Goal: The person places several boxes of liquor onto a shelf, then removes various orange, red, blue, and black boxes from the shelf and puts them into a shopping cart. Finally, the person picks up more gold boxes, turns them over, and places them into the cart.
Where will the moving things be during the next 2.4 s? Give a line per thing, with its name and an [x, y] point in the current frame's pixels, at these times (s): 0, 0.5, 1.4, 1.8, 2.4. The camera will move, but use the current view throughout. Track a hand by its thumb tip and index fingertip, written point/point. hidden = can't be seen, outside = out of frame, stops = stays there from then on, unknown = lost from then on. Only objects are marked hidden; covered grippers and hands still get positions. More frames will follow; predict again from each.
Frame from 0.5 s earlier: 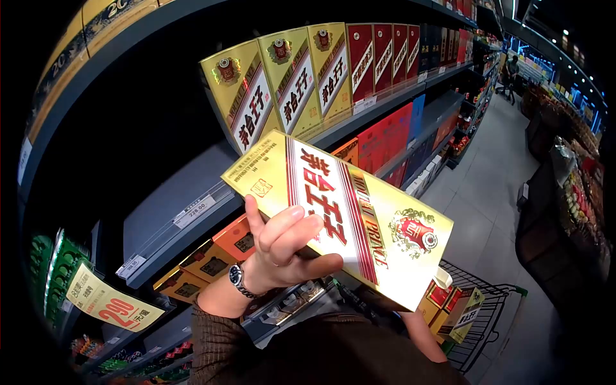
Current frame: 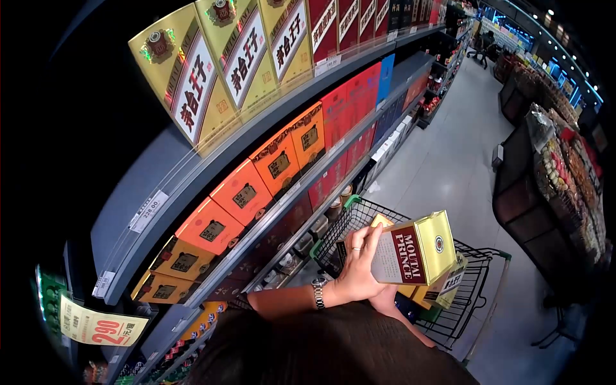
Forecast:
gold Moutai Prince liquor box: [412, 250] [403, 252] [439, 268] stops
left hand: [394, 275]/[376, 223] [368, 273]/[367, 239] [250, 254]/[244, 235] [189, 164]/[140, 125] [197, 108]/[153, 81]
right hand: [365, 280]/[389, 249] [402, 263]/[435, 241] [427, 269]/[445, 261] [427, 272]/[449, 269] [425, 276]/[448, 272]

